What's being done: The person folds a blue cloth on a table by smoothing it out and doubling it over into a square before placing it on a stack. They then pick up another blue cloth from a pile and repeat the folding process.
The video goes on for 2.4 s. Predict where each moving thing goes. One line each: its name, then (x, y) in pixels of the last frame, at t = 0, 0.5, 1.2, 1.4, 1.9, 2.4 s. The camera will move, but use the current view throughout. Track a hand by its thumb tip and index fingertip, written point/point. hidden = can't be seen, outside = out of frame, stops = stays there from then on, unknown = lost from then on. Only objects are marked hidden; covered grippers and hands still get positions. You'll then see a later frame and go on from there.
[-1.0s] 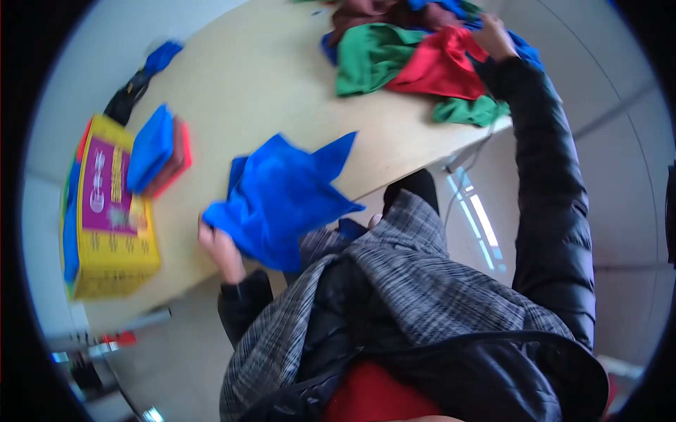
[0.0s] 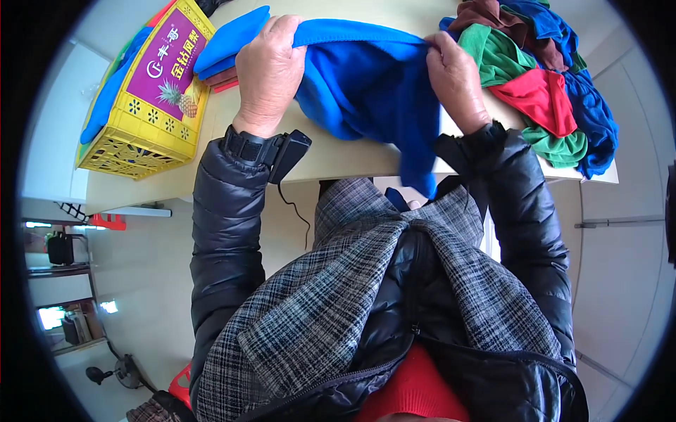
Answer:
blue cloth: (370, 84) (357, 54) (346, 102) (349, 103) (335, 94) (331, 70)
left hand: (307, 33)/(300, 24) (292, 16)/(277, 28) (205, 97)/(194, 96) (194, 96)/(187, 94) (164, 84)/(162, 82) (135, 68)/(144, 56)
right hand: (429, 51)/(424, 43) (455, 11)/(453, 3) (473, 63)/(471, 60) (496, 90)/(497, 85) (526, 88)/(524, 83) (553, 65)/(548, 60)

